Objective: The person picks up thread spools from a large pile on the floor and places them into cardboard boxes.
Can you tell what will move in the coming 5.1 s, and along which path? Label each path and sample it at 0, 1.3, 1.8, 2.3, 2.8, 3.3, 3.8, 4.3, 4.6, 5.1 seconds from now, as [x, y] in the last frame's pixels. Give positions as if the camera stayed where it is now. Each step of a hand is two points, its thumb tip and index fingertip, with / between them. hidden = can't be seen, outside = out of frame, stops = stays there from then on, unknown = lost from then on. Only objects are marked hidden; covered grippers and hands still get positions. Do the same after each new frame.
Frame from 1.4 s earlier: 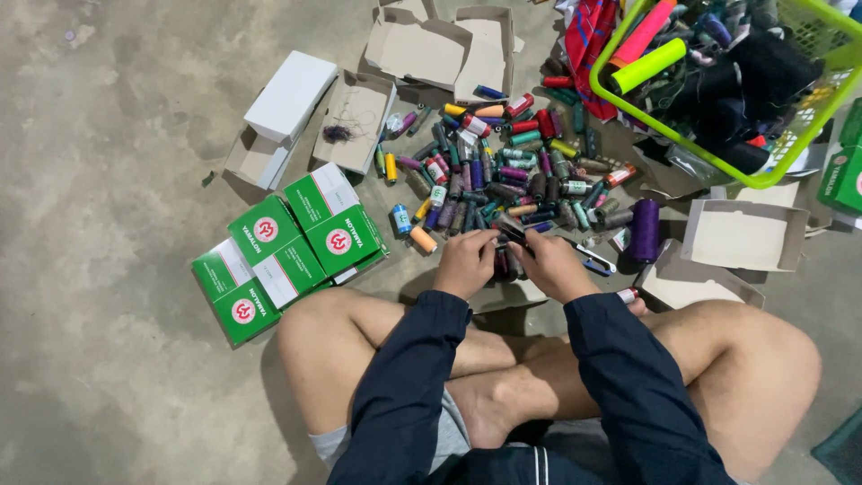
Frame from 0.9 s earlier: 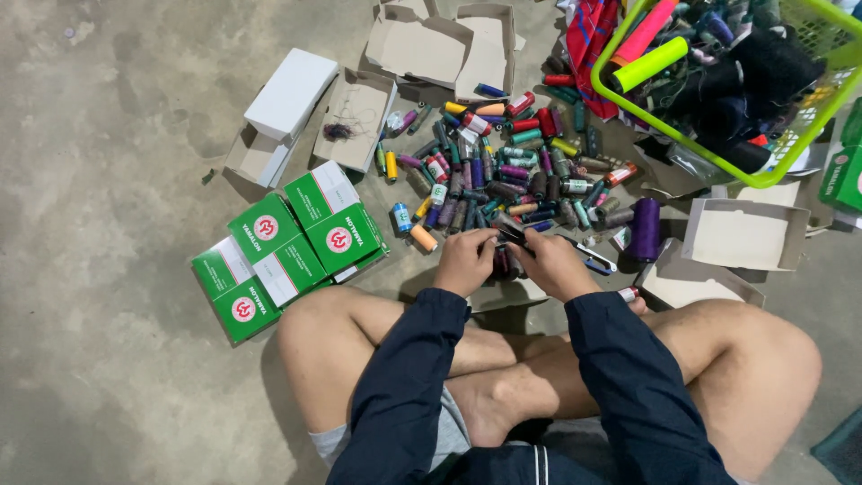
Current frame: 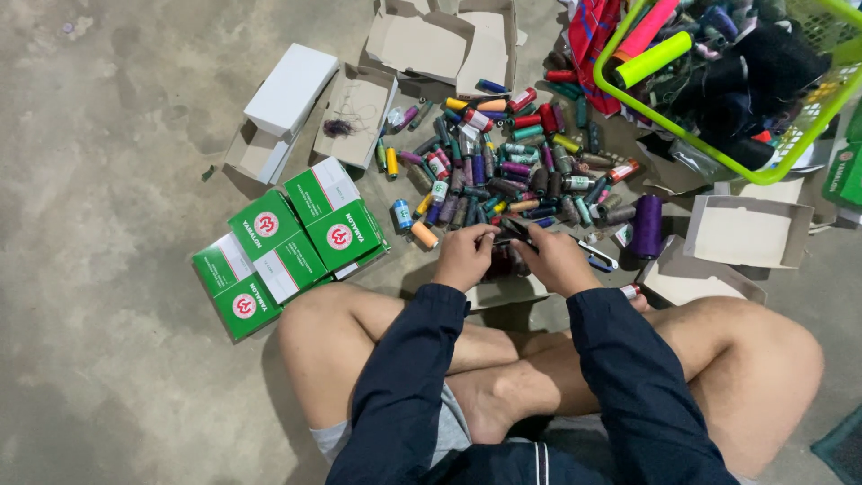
grey thread spool: [515, 226] [546, 198] [606, 170] [545, 190] [513, 216] [506, 218] [483, 204] [483, 216] [509, 224] [520, 213]
red thread snips: [516, 236] [568, 213] [625, 195] [575, 215] [547, 226] [542, 229] [531, 228] [519, 247] [534, 239] [543, 252]
left hand: [489, 238]/[498, 232] [458, 221]/[469, 224] [398, 204]/[404, 192] [461, 210]/[450, 177] [511, 232]/[515, 220] [502, 223]/[503, 243] [477, 206]/[475, 232] [470, 210]/[504, 212] [505, 225]/[513, 217] [512, 231]/[520, 220]
right hand: [520, 242]/[527, 244] [548, 215]/[568, 228] [603, 188]/[615, 192] [545, 213]/[559, 203] [524, 228]/[530, 217] [520, 234]/[526, 219] [519, 236]/[517, 244] [509, 253]/[510, 255] [501, 244]/[512, 240] [538, 223]/[523, 225]

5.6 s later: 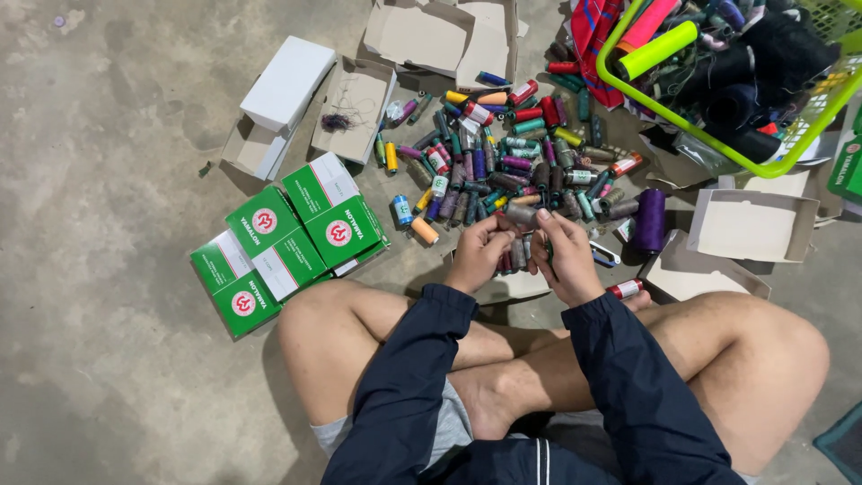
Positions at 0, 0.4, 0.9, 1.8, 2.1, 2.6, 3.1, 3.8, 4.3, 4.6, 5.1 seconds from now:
grey thread spool: [521, 214] [519, 215] [517, 215] [518, 214] [520, 216] [515, 212] [508, 208] [582, 225] [542, 256] [543, 250] [506, 283]
red thread snips: [548, 251] [545, 251] [538, 246] [524, 236] [526, 236] [523, 238] [559, 221] [608, 198] stops
left hand: [510, 234]/[516, 235] [507, 226]/[512, 209] [504, 223]/[508, 203] [502, 218]/[507, 202] [504, 220]/[508, 204] [502, 218]/[507, 202] [495, 215]/[497, 198] [455, 252]/[469, 225] [457, 188]/[461, 173] [499, 205]/[499, 191] [458, 211]/[458, 197]
right hand: [541, 217]/[526, 224] [539, 218]/[525, 224] [535, 216]/[530, 240] [519, 245]/[514, 256] [519, 244]/[516, 258] [523, 242]/[519, 258] [567, 205]/[602, 173] [580, 234]/[588, 213] [546, 262]/[553, 252] [544, 259]/[553, 252] [511, 287]/[514, 279]

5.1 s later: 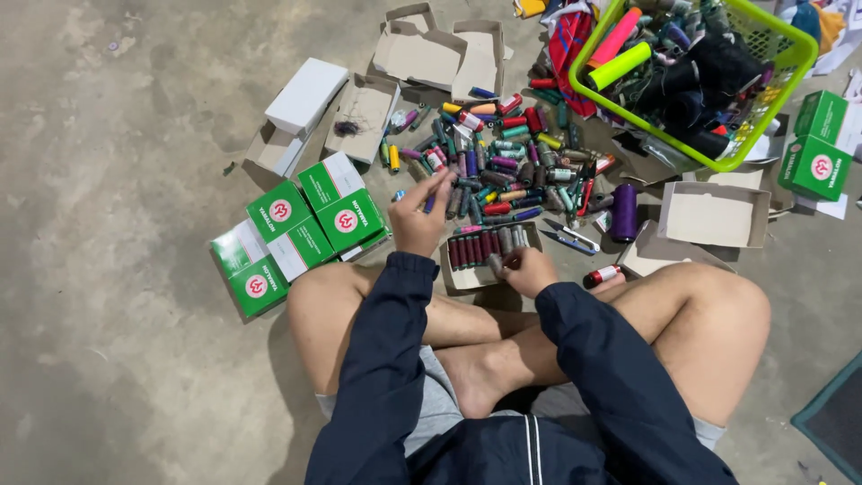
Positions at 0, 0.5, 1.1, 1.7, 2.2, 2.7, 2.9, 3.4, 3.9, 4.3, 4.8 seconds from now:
grey thread spool: [497, 265] [472, 271] stops
left hand: [450, 181]/[450, 167] [443, 196]/[447, 184] [454, 202]/[458, 190] [482, 216]/[483, 197] [442, 190]/[443, 178] [433, 180]/[436, 169] [433, 180]/[434, 168] [420, 171]/[424, 163] [457, 200]/[455, 182] [461, 205]/[457, 207] [480, 186]/[448, 140]
right hand: [502, 271]/[505, 265] [495, 267]/[490, 261] [519, 248]/[528, 247] [514, 221]/[510, 216] [508, 152]/[509, 148] [464, 185]/[462, 181] [455, 201]/[459, 199] [489, 170]/[488, 168] [508, 158]/[506, 151] [520, 145]/[520, 143] [534, 148]/[533, 145]

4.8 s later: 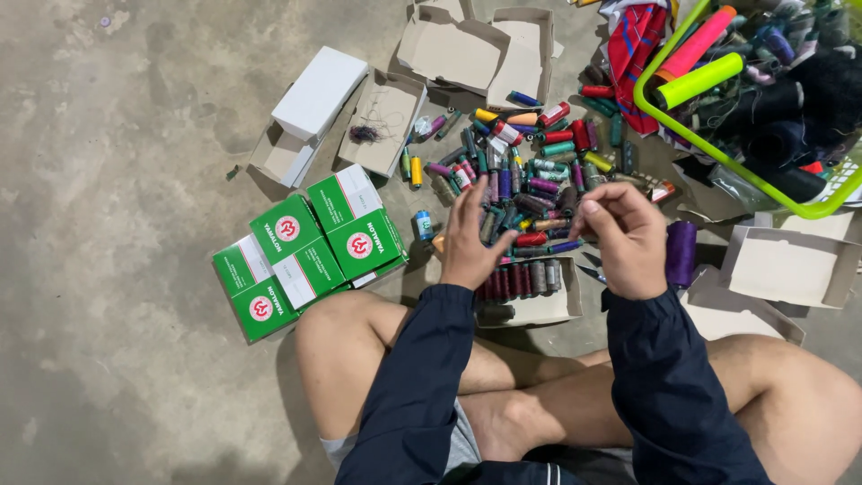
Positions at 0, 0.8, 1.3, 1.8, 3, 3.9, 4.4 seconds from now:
left hand: [515, 231]/[481, 177] [478, 216]/[482, 202] [467, 224]/[449, 197] [470, 277]/[464, 266] [497, 279]/[479, 250] [625, 462]/[653, 429] outside/[656, 387]
right hand: [586, 203]/[586, 198] [618, 181]/[620, 176] [563, 218]/[568, 195] [562, 271]/[572, 256] [543, 337]/[556, 304] outside outside/[782, 412]

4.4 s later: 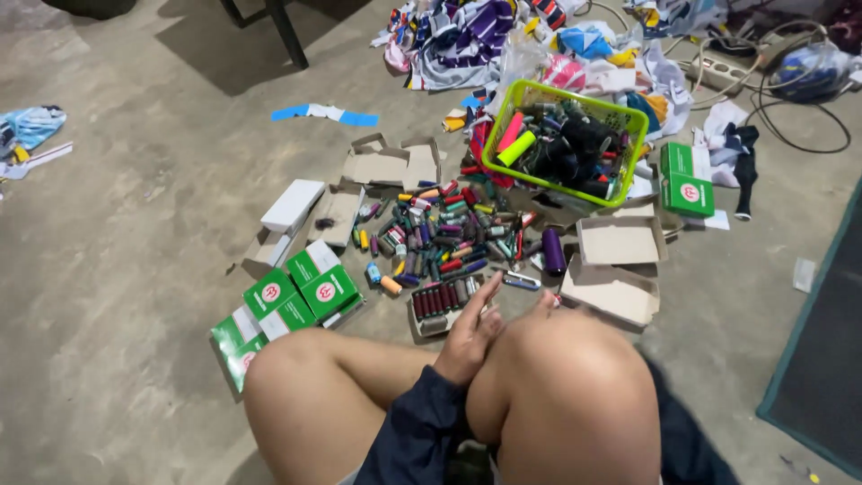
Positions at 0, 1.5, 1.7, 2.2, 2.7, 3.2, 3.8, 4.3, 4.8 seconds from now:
empty white cardboard tray: [620, 241] [620, 241] [620, 241] [620, 241] [620, 241] [620, 241] [620, 241] [623, 242] [597, 235]
empty white cardboard tray: [609, 292] [609, 292] [609, 292] [609, 292] [609, 292] [609, 292] [609, 292] [606, 308] [598, 269]
left hand: [497, 315]/[498, 274] [647, 304]/[647, 281] [583, 308]/[583, 316] [592, 300]/[578, 319] [634, 282]/[634, 280] [631, 283]/[621, 281] [622, 285]/[606, 285] [585, 257]/[572, 252] [575, 246]/[561, 239]
right hand: [623, 296]/[574, 271] [713, 312]/[702, 287] [674, 287]/[654, 279] [617, 282]/[624, 289] [640, 285]/[636, 289] [639, 274]/[638, 278] [637, 280]/[641, 292] [643, 302]/[653, 291] [664, 269]/[666, 258]

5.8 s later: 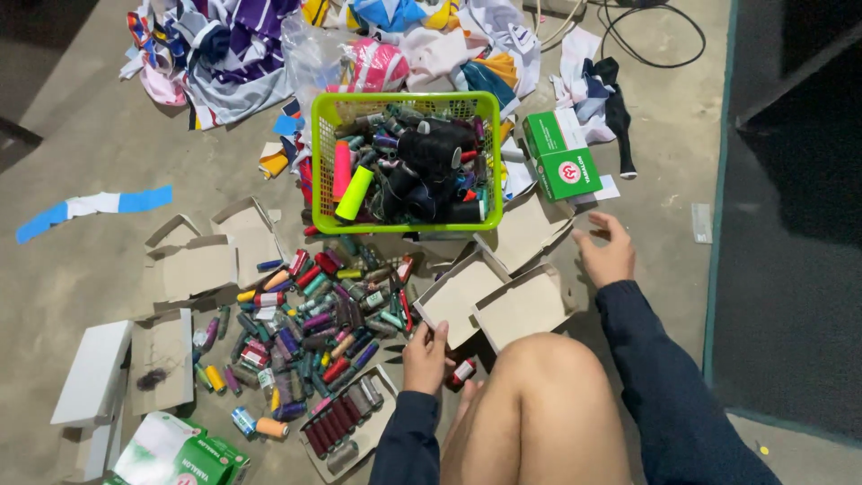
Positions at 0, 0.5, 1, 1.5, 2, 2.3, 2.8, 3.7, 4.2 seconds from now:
green Yamalon box lid: [562, 154] [564, 147] [568, 206] [483, 298] outside outside [330, 412] [365, 424] [373, 404]
left hand: [446, 323]/[437, 317] [432, 316]/[408, 301] [441, 273]/[414, 254] [409, 342]/[423, 321] outside outside [281, 439]/[280, 413] [324, 439]/[312, 426] [291, 437]/[305, 436]
right hand: [576, 232]/[591, 215] [553, 182]/[595, 157] [572, 245]/[587, 223] [543, 330]/[528, 309] outside [388, 443]/[368, 428] [366, 391]/[376, 371] [404, 426]/[404, 387] [412, 406]/[412, 371]

